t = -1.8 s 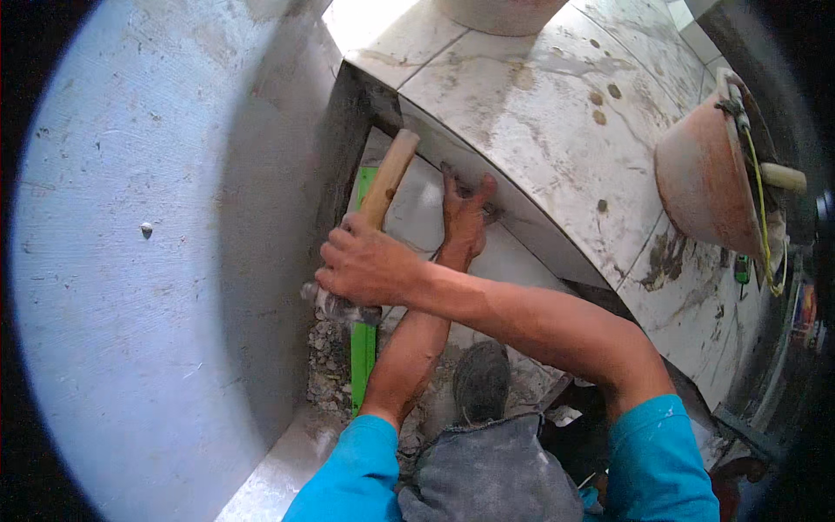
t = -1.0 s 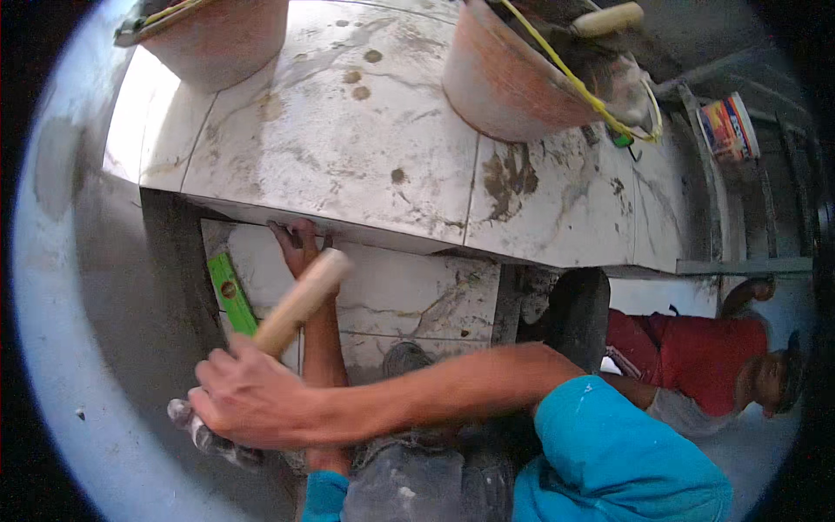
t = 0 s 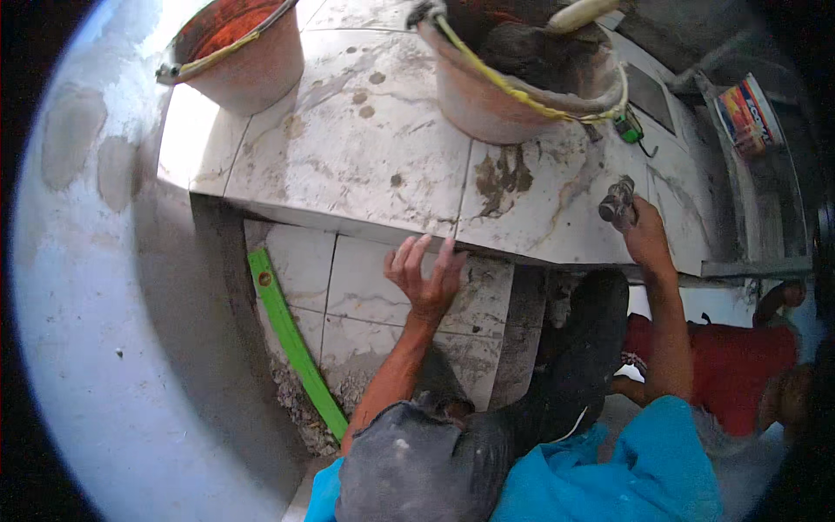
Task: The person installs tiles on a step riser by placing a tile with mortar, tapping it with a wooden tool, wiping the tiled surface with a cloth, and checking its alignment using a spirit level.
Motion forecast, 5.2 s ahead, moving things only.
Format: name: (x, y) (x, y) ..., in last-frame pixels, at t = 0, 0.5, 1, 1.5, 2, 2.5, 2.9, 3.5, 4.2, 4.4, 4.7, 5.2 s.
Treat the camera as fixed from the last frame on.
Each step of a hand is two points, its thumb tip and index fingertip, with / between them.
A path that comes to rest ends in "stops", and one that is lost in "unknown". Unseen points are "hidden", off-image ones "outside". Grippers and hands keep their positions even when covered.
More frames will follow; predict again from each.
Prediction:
wooden-handled hammer: (622, 207) (622, 204) (603, 185) (594, 180) (615, 210) stops
green spirit level: (290, 346) (290, 346) (290, 346) (290, 346) (290, 323) (195, 360) (119, 333) (161, 232) (167, 224) (159, 221) (170, 223) (171, 224)
left hand: (456, 253)/(445, 239) (441, 237)/(445, 239) (235, 361)/(261, 334) (355, 479)/(311, 438) (320, 350)/(292, 340) (268, 398)/(236, 390) (94, 329)/(99, 305) (178, 223)/(169, 221) (266, 200)/(247, 192) (266, 205)/(245, 194) (307, 227)/(299, 210) (310, 226)/(307, 207)
right hand: (618, 209)/(630, 194) (613, 214)/(624, 197) (587, 191)/(596, 176) (589, 186)/(596, 178) (609, 339)/(620, 314) (605, 344)/(611, 316) (594, 339)/(601, 313) (530, 352)/(531, 348) (346, 263)/(340, 265) (345, 256)/(341, 249) (348, 250)/(343, 243) (348, 252)/(346, 241)

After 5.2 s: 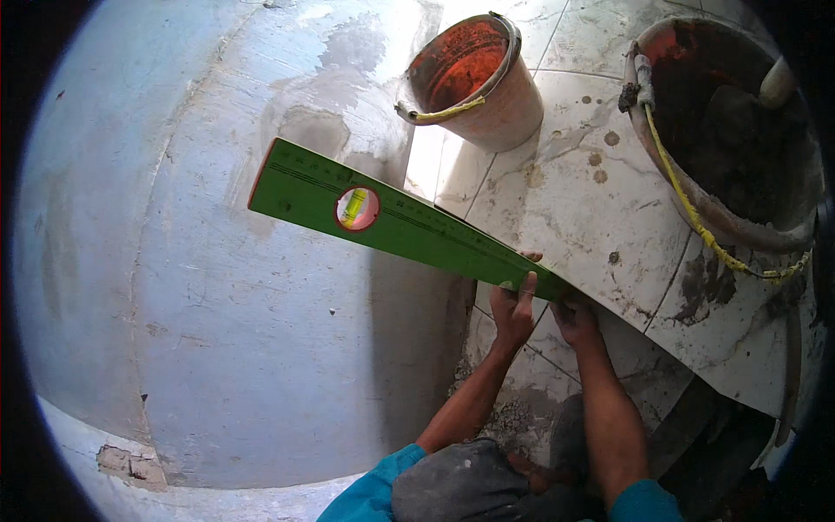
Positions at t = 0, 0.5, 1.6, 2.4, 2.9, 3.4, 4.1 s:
green spirit level: (411, 231) (396, 232) (399, 222) (394, 234) (389, 239) (389, 247) (392, 248)

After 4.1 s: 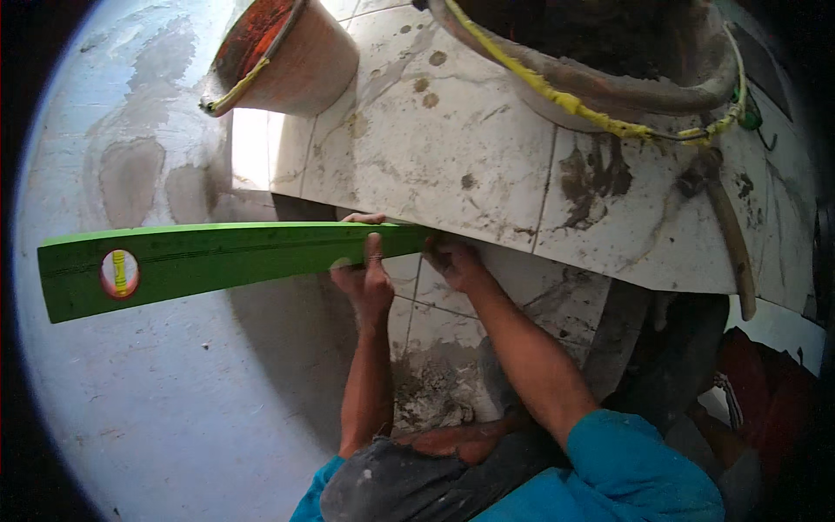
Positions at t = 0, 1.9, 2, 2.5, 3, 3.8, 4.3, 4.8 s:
wooden-handled hammer: (727, 223) (727, 223) (727, 223) (727, 223) (734, 225) (434, 343) (447, 315) (461, 298)
green spirit level: (235, 256) (786, 131) (784, 127) (783, 133) (749, 192) stops
left hand: (375, 233)/(371, 221) (363, 498)/(379, 464) (337, 398)/(362, 362) (456, 244)/(405, 232) (470, 230)/(408, 215) (437, 224)/(388, 208) (451, 223)/(389, 208) (452, 225)/(390, 210)
right hand: (439, 240)/(437, 228) (780, 164)/(793, 158) (779, 154)/(790, 151) (789, 152)/(797, 150) (735, 201)/(744, 186) (436, 373)/(425, 366) (445, 360)/(440, 357) (456, 349)/(452, 344)

